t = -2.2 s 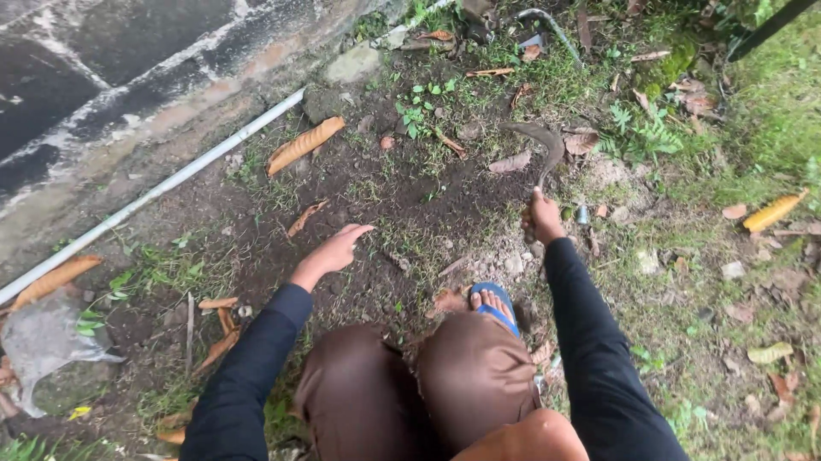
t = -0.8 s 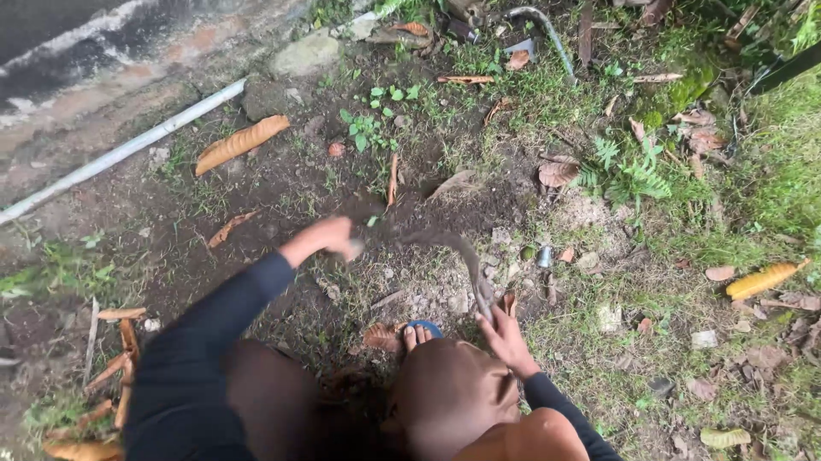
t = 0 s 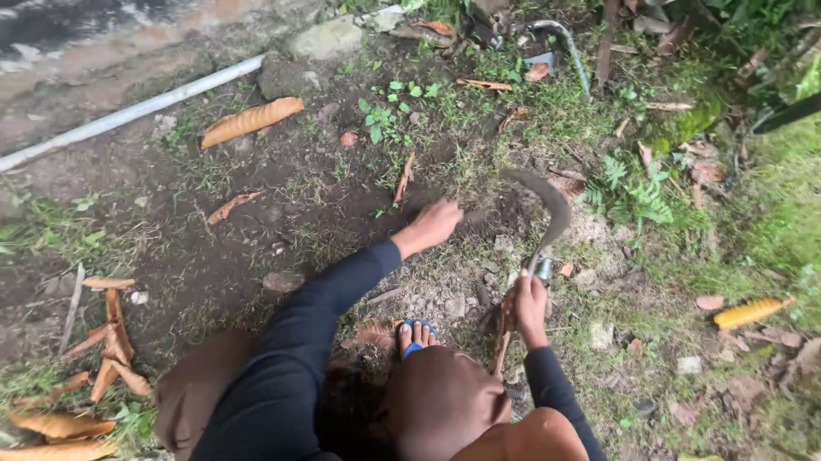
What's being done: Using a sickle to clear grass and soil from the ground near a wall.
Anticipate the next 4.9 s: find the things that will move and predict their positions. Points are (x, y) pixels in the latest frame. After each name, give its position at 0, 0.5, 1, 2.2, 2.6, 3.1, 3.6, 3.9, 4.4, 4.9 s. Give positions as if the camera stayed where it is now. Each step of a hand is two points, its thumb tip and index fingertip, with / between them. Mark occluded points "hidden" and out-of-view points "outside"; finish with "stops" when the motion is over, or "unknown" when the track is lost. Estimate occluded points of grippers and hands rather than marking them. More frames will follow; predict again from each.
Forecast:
curved sickle: (554, 233) (451, 208) (459, 199) (425, 196) (446, 184) (363, 234) (393, 216) (424, 202) (325, 238) (426, 189)
long greyish dead leaf: (459, 205) (401, 283) stops
rolled orange-brown dry leaf strip: (404, 177) (404, 177) (393, 163) (332, 254) stops
left hand: (455, 221)/(455, 221) (373, 186)/(372, 181) (370, 184)/(363, 181) (331, 196)/(327, 190) (319, 203)/(306, 187) (319, 217)/(306, 203) (329, 209)/(329, 213) (304, 207)/(304, 217) (264, 208)/(254, 203) (271, 209)/(261, 200)
right hand: (525, 271)/(518, 285) (441, 242)/(436, 262) (447, 238)/(441, 258) (418, 239)/(416, 256) (433, 220)/(429, 240) (377, 267)/(381, 278) (408, 247)/(406, 262) (399, 247)/(393, 269) (331, 279)/(336, 296) (354, 255)/(357, 276)

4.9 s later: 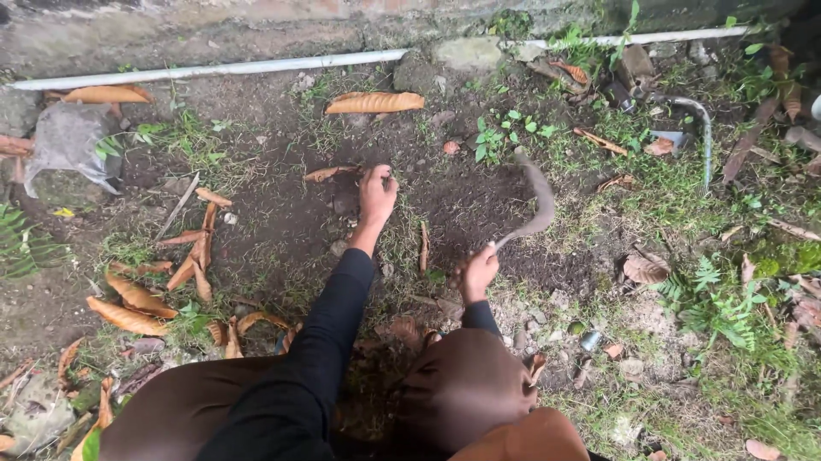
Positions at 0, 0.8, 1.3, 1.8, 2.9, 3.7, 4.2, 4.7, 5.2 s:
curved sickle: (539, 222) (488, 183) (479, 148) (465, 219) (525, 197) (513, 269) (643, 295) (623, 279) (620, 278)
broad-leaved green weed sprig: (488, 141) (488, 141) (488, 141) (488, 141) (498, 106) (474, 154) stops
left hand: (392, 178)/(388, 167) (388, 152)/(386, 146) (384, 150)/(382, 139) (414, 149)/(415, 133) (504, 133)/(504, 137) (506, 195)/(506, 200) (556, 207)/(559, 192) (568, 211)/(577, 198) (557, 201)/(566, 188)
right hand: (443, 251)/(435, 270) (441, 224)/(436, 244) (445, 177)/(438, 198) (451, 266)/(457, 277) (501, 226)/(495, 247) (508, 317)/(517, 322) (604, 300)/(574, 303) (584, 289)/(562, 298) (582, 297)/(559, 305)

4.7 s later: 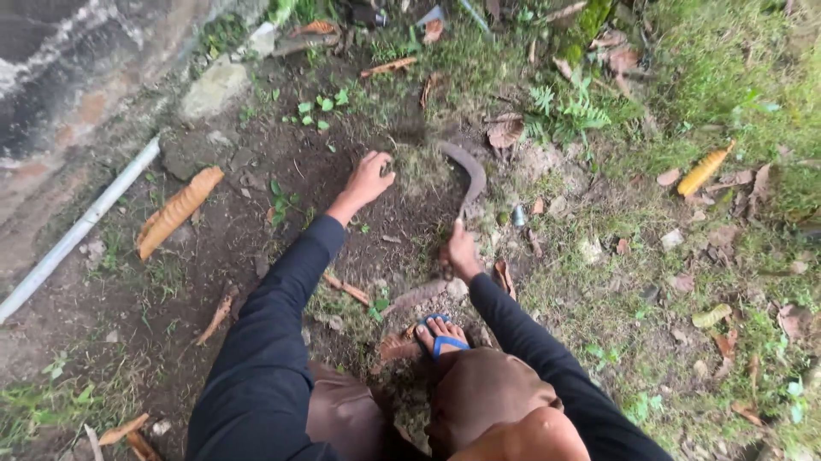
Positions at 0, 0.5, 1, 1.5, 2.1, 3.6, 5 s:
curved sickle: (475, 187) (473, 187) (433, 215) (487, 197) (406, 228) (445, 184) (483, 176)
left hand: (393, 176)/(389, 160) (377, 179)/(373, 163) (371, 182)/(366, 166) (363, 190)/(358, 174) (359, 188)/(352, 172) (384, 164)/(386, 165) outside
right hand: (460, 219)/(453, 241) (465, 225)/(457, 246) (431, 254)/(431, 278) (464, 239)/(457, 263) (416, 259)/(424, 276) (459, 202)/(452, 226) (468, 225)/(469, 237)

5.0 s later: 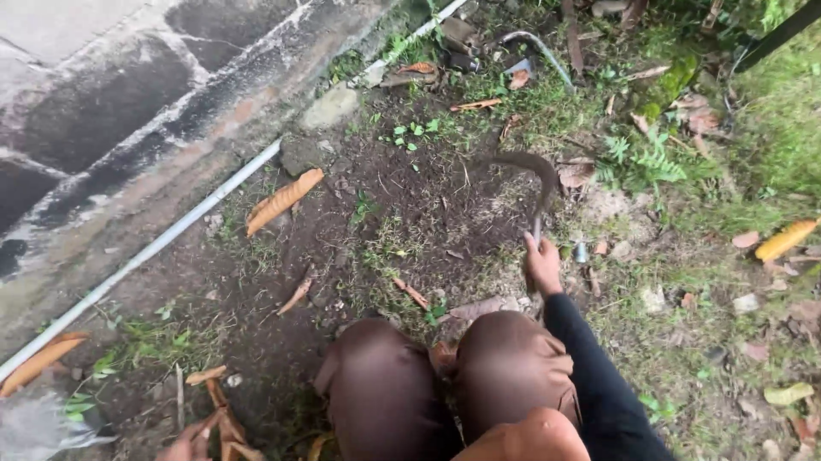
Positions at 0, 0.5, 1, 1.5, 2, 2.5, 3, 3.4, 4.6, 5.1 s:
curved sickle: (546, 192) (469, 180) (459, 188) (500, 173) (537, 189) (525, 184) (450, 167) (439, 165) (404, 187) (529, 161)
left hand: (205, 420)/(200, 399) (408, 186)/(408, 173) (432, 166)/(428, 162) (419, 169)/(418, 168) (416, 172)/(414, 165) (423, 198)/(425, 187) (403, 149)/(398, 137) (401, 147)/(390, 127) (374, 140)/(367, 125) (398, 179)/(394, 163)
right hand: (526, 236)/(524, 248) (467, 211)/(460, 227) (460, 218)/(460, 239) (490, 208)/(482, 228) (504, 222)/(494, 240) (514, 225)/(516, 236) (441, 197)/(437, 213) (433, 200)/(430, 215) (411, 221)/(414, 240) (492, 199)/(481, 215)

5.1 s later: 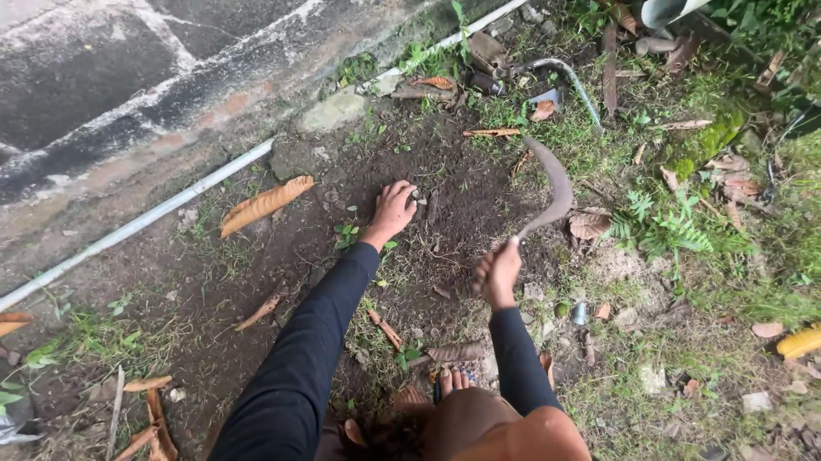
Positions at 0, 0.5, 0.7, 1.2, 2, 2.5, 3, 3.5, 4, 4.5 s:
curved sickle: (557, 209) (492, 208) (510, 205) (535, 215) (484, 250) (498, 199) (442, 153) (433, 185) (434, 198) (462, 125)
left hand: (415, 204)/(414, 187) (394, 189)/(393, 172) (389, 190)/(390, 174) (396, 204)/(398, 189) (331, 239)/(346, 229) (267, 356)/(271, 340) (336, 212)/(338, 205) (356, 164)/(351, 154) (359, 177)/(359, 161) (332, 169)/(331, 161)
right hand: (512, 242)/(497, 258) (489, 242)/(480, 263) (497, 245)/(486, 264) (501, 245)/(487, 263) (476, 295)/(474, 314) (493, 250)/(500, 262) (446, 187)/(440, 208) (440, 219)/(442, 240) (440, 241)/(440, 259) (448, 173)/(445, 193)

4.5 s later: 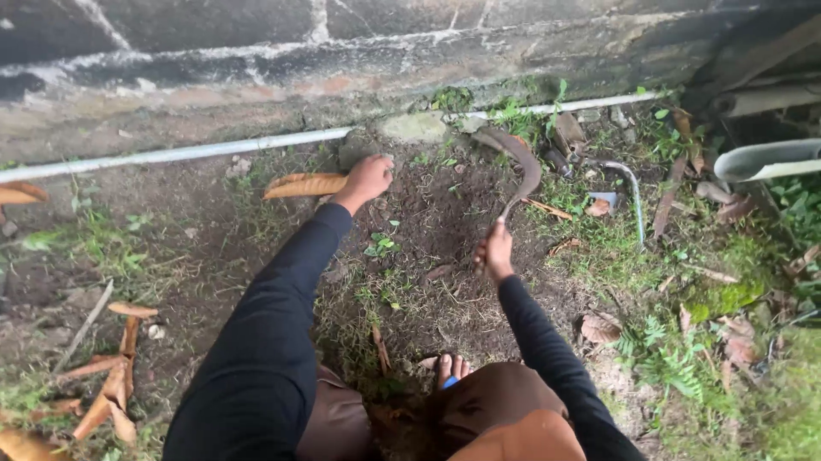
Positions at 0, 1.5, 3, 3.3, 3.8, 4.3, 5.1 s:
curved sickle: (529, 183) (542, 183) (485, 201) (437, 232) (574, 203) (564, 210) (506, 204)
left hand: (391, 175)/(392, 167) (396, 177)/(398, 169) (386, 174)/(388, 167) (380, 171)/(382, 167) (376, 172)/(379, 167) (403, 186)/(406, 181) (435, 170)/(441, 162)
right hand: (498, 220)/(488, 237) (500, 217)/(487, 236) (463, 240)/(458, 254) (441, 268)/(444, 286) (534, 239)/(520, 255) (527, 235)/(513, 250) (486, 239)/(479, 253)

